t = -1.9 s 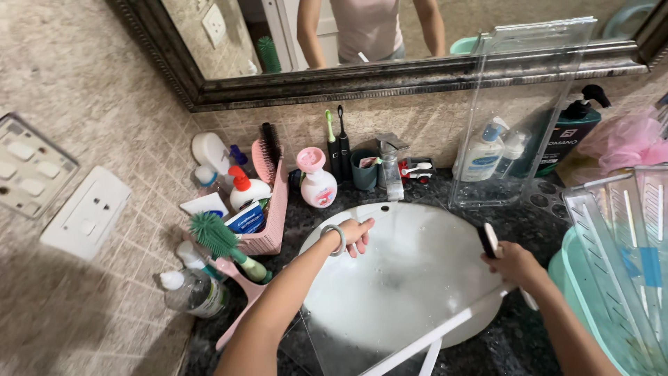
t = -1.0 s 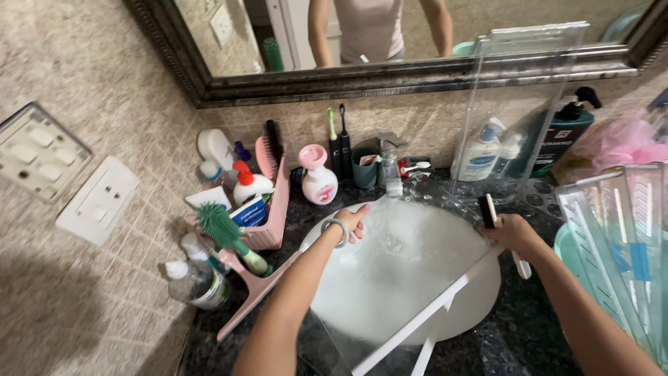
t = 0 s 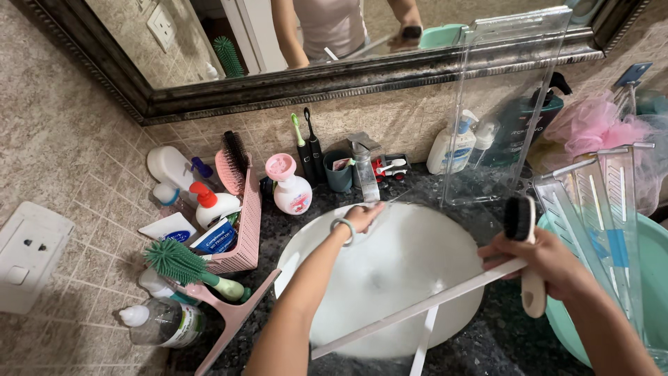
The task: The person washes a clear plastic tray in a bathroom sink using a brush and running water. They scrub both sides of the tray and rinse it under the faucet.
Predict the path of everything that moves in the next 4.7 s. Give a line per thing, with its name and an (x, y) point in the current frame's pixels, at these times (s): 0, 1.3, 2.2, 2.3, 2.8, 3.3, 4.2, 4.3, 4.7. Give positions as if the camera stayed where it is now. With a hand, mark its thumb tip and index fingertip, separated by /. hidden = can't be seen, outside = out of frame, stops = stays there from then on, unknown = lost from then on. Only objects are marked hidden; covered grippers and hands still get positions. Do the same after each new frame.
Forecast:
clear plastic tray with white trim: (395, 261) (359, 332) (368, 345) (370, 344) (376, 334) (377, 348) (372, 359) (372, 358) (375, 352)
white scrub brush with black bristles: (527, 251) outside outside outside (378, 228) (382, 252) (339, 350) (353, 318) (397, 244)
left hand: (382, 206)/(371, 224) (305, 247)/(340, 267) (317, 288)/(314, 283) (319, 281)/(316, 277) (314, 313)/(308, 302) outside/(283, 351) outside/(281, 356) outside/(282, 353) outside/(285, 348)
right hand: (498, 239)/(494, 242) outside outside outside/(368, 371) (367, 214)/(368, 224) (371, 259)/(373, 248) (349, 330)/(334, 323) (359, 305)/(354, 298) (380, 240)/(381, 237)

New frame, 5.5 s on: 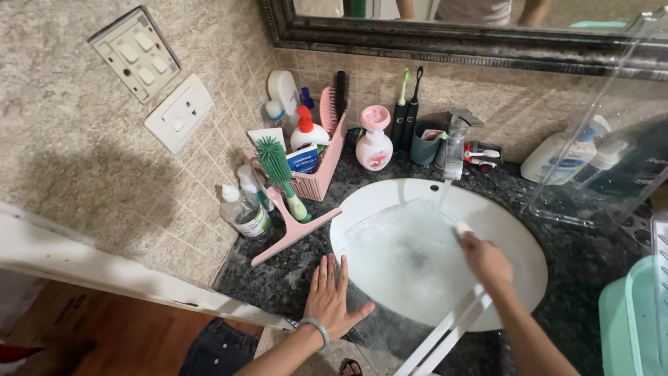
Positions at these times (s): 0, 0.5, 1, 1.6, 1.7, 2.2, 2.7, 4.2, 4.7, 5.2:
clear plastic tray with white trim: (402, 282) (404, 279) (416, 266) (411, 266) (410, 266) (406, 271) stops
white scrub brush with black bristles: (472, 242) (457, 227) (379, 285) (411, 305) (468, 264) (423, 321) (403, 281) (413, 243) (522, 265) (430, 207)
left hand: (372, 306)/(339, 256) (368, 297)/(336, 255) (372, 300)/(342, 256) (373, 295)/(343, 260) (372, 295)/(343, 260) (376, 303)/(345, 262) (379, 306)/(351, 263) (359, 297)/(349, 264) stops
right hand: (457, 242)/(457, 241) (449, 227)/(451, 221) (384, 288)/(381, 270) (417, 312)/(413, 288) (465, 274)/(472, 274) (428, 321)/(428, 312) (410, 293)/(408, 271) (411, 248)/(416, 237) (512, 263)/(518, 266) (427, 208)/(431, 203)

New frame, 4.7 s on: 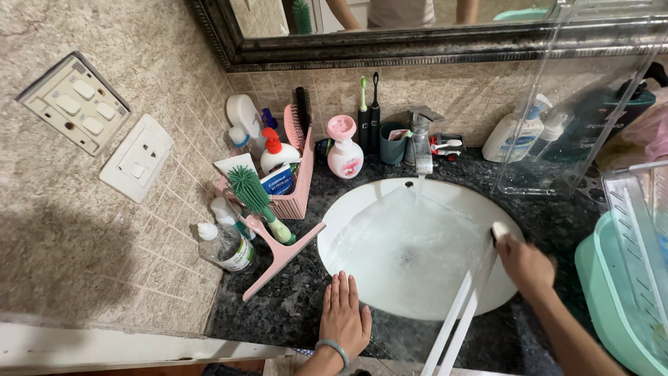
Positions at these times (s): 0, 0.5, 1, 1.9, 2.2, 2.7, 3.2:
white scrub brush with black bristles: (507, 243) (412, 204) (498, 231) (468, 216) (372, 240) (452, 221) (401, 278)
right hand: (499, 244)/(504, 245) (410, 205)/(412, 199) (482, 232)/(485, 227) (462, 218)/(463, 214) (372, 245)/(371, 233) (442, 225)/(443, 221) (400, 287)/(403, 264)

